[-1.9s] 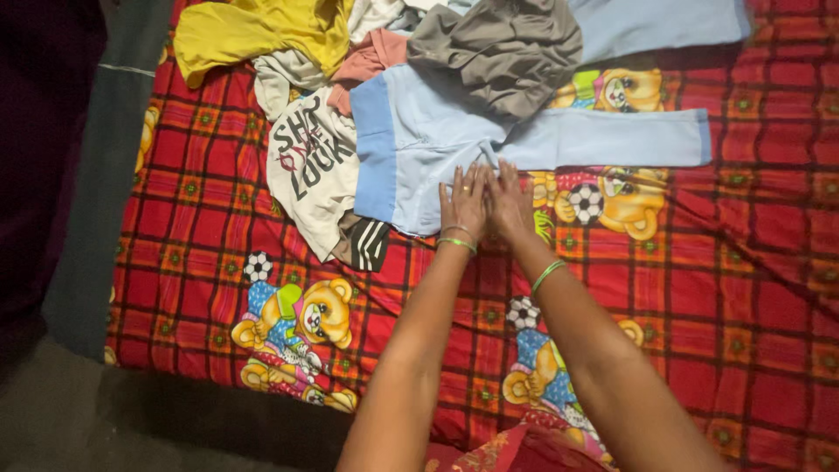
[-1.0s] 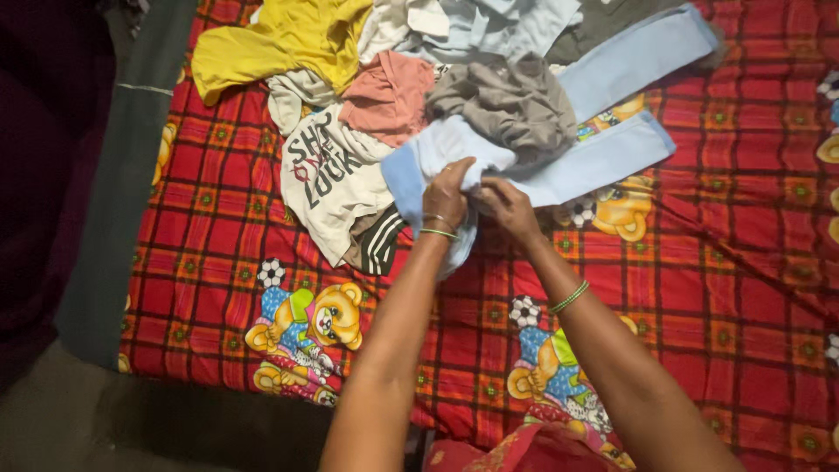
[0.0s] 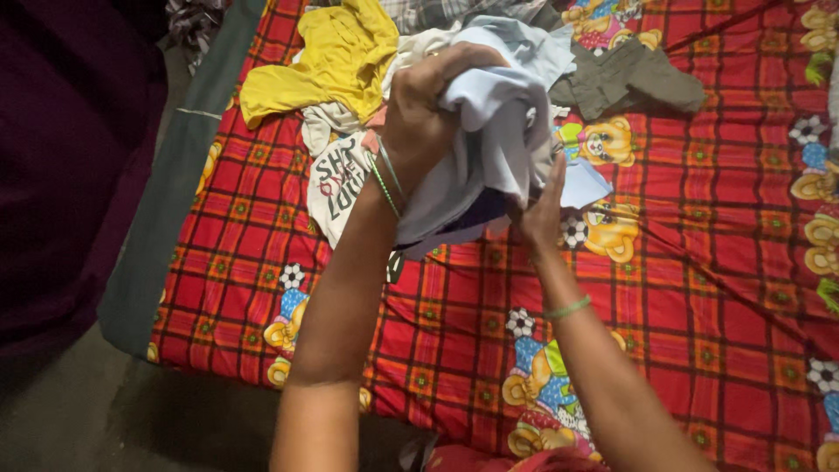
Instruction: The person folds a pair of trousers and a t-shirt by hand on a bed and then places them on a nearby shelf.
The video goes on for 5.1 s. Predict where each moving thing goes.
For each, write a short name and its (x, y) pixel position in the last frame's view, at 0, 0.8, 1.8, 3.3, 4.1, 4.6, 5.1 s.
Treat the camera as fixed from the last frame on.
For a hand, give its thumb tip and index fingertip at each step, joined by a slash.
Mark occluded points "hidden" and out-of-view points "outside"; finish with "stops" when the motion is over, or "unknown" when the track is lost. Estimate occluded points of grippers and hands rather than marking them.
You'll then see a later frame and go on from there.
light blue trousers with navy pocket: (492, 144) (563, 263) (580, 299) (544, 283) (530, 254) (542, 261) (528, 255)
left hand: (479, 92)/(496, 63) (490, 259)/(497, 248) (540, 332)/(556, 318) (513, 227)/(533, 212) (491, 193)/(493, 180) (521, 242)/(508, 212) (497, 252)/(488, 224)
right hand: (506, 195)/(562, 159) (662, 279)/(651, 252) (587, 345)/(582, 330) (687, 286)/(695, 262) (645, 229)/(653, 211) (747, 280)/(775, 269) (695, 322)/(707, 303)

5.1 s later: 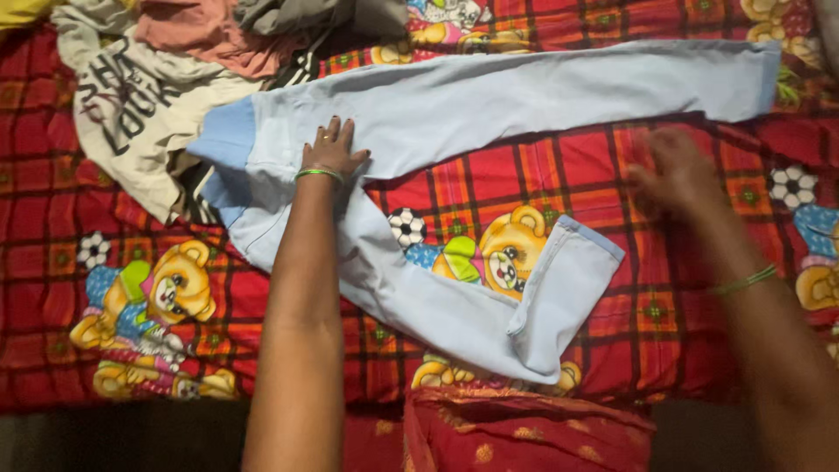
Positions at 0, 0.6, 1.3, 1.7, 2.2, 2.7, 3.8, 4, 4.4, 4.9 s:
light blue trousers with navy pocket: (413, 151) (451, 154) (449, 165) (447, 161) (421, 171) (424, 169) (443, 172) (446, 160) (462, 108) (466, 102)
left hand: (368, 155)/(350, 120) (408, 171)/(396, 130) (453, 246)/(448, 206) (417, 268)/(420, 231) (382, 276)/(380, 270) (358, 205)/(342, 171) (261, 281)/(271, 259) (232, 260)/(242, 243) (210, 107)/(213, 101) (345, 132)/(331, 100)
right hand: (631, 175)/(641, 145) (763, 147)/(782, 122) (604, 184)/(623, 150) (638, 170)/(659, 145) (486, 263)/(482, 261) (408, 194)/(403, 164) (692, 229)/(687, 224) (726, 196)/(717, 192) (766, 63)/(769, 48) (605, 82)/(591, 70)

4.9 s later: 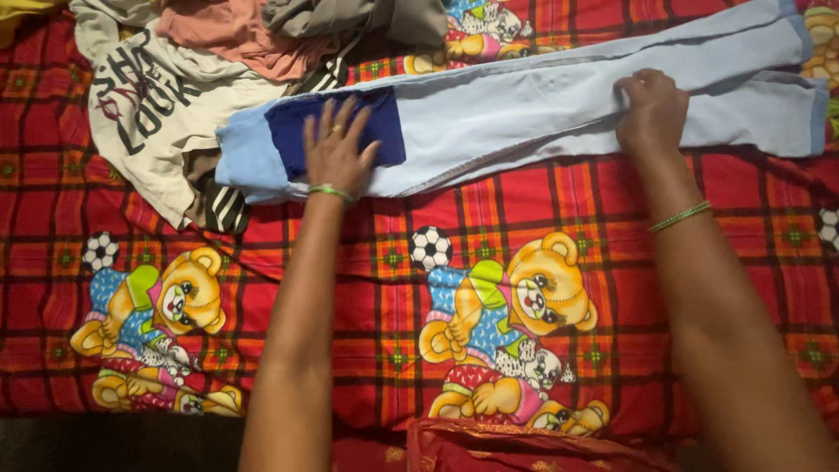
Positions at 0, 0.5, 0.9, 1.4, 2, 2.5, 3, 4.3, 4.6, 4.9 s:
light blue trousers with navy pocket: (498, 118) (499, 120) (506, 122) (499, 123) (495, 127) (479, 126) (492, 129) (518, 122) (510, 119) (453, 134)
left hand: (370, 142)/(356, 108) (348, 157)/(332, 119) (435, 130)/(419, 91) (405, 145)/(386, 115) (357, 180)/(350, 179) (331, 166)/(307, 134) (327, 170)/(305, 137) (455, 191)/(446, 158) stops
right hand: (644, 105)/(631, 92) (680, 123)/(677, 128) (622, 94)/(615, 63) (623, 99)/(654, 69) (717, 111)/(754, 90) (409, 162)/(411, 129) (688, 102)/(722, 76) (761, 96)/(768, 92) (736, 81)/(744, 67) (604, 134)/(588, 117)

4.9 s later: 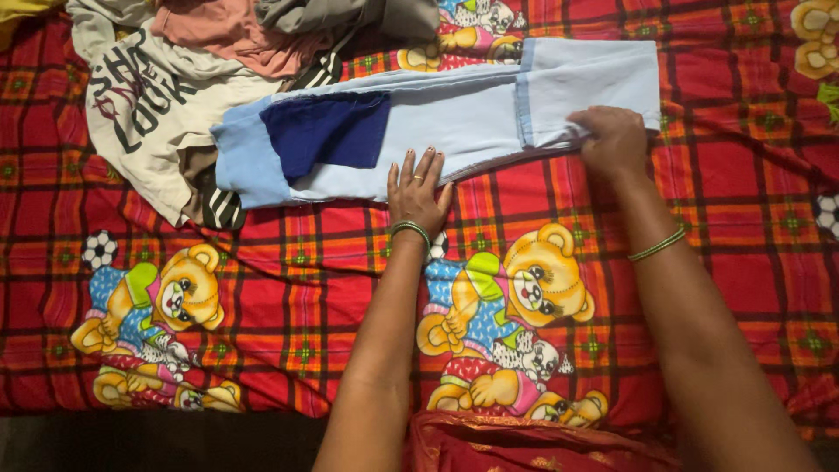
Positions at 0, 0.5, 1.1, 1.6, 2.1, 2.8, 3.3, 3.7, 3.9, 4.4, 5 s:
light blue trousers with navy pocket: (446, 128) (446, 127) (446, 126) (453, 123) (449, 135) (409, 136) (407, 138) (413, 137) (413, 135) (451, 150) (419, 146)
left hand: (449, 185)/(440, 153) (450, 188)/(440, 155) (449, 186)/(441, 151) (458, 197)/(452, 158) (485, 133)/(478, 100) (479, 133)/(474, 96) (461, 149)/(454, 111) (456, 174)/(443, 135) (472, 191)/(459, 150) (541, 208)/(530, 156) (345, 144)/(347, 134)
right hand: (596, 125)/(580, 108) (529, 98)/(541, 64) (531, 120)/(536, 91) (648, 101)/(657, 92) (626, 60)/(657, 38) (482, 121)/(490, 86) (491, 134)/(503, 98) (537, 136)/(574, 101) (543, 142)/(555, 126) (552, 105)/(576, 59) (342, 154)/(330, 123)

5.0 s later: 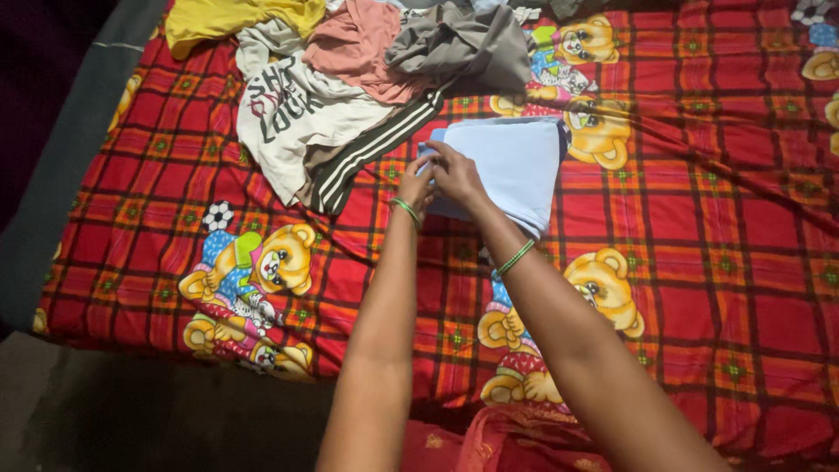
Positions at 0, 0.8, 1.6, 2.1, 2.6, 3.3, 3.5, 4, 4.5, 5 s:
light blue trousers with navy pocket: (498, 170) (464, 180) (467, 182) (461, 182) (463, 148) (463, 187) (480, 97) (492, 196) (493, 199) (495, 190)
left hand: (435, 162)/(434, 157) (401, 187)/(386, 172) (467, 168)/(457, 139) (453, 188)/(431, 160) (462, 180)/(446, 158) (398, 172)/(429, 171) (410, 98)/(446, 84) (444, 195)/(428, 178) (452, 173)/(439, 153) (478, 172)/(471, 141)
right hand: (440, 165)/(435, 140) (495, 180)/(498, 156) (472, 161)/(475, 135) (498, 172)/(518, 143) (492, 148)/(500, 116) (474, 204)/(448, 192) (493, 147)/(464, 132) (506, 251)/(477, 233) (528, 178)/(548, 148) (510, 169)/(519, 143)

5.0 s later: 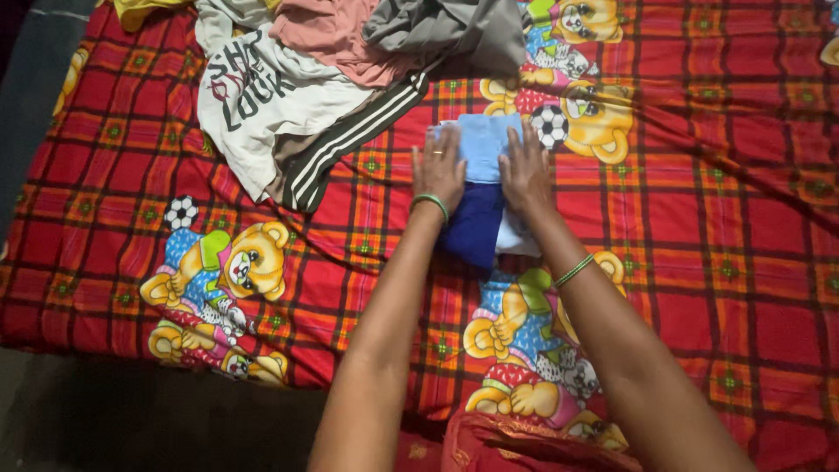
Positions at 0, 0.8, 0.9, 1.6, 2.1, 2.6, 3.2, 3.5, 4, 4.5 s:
light blue trousers with navy pocket: (482, 186) (477, 187) (477, 186) (480, 188) (484, 204) (514, 198) (668, 63) (753, 45) outside outside
left hand: (464, 166)/(457, 131) (478, 171)/(478, 142) (478, 171)/(478, 141) (438, 186)/(409, 169) (459, 223)/(449, 211) (485, 212)/(469, 188) (611, 97)/(581, 64) (684, 82)/(643, 51) (803, 91)/(771, 56) outside
right hand: (499, 162)/(509, 134) (482, 166)/(485, 135) (482, 165)/(485, 134) (528, 155)/(557, 134) (511, 221)/(522, 207) (549, 216)/(560, 204) (733, 95)/(743, 78) outside outside outside

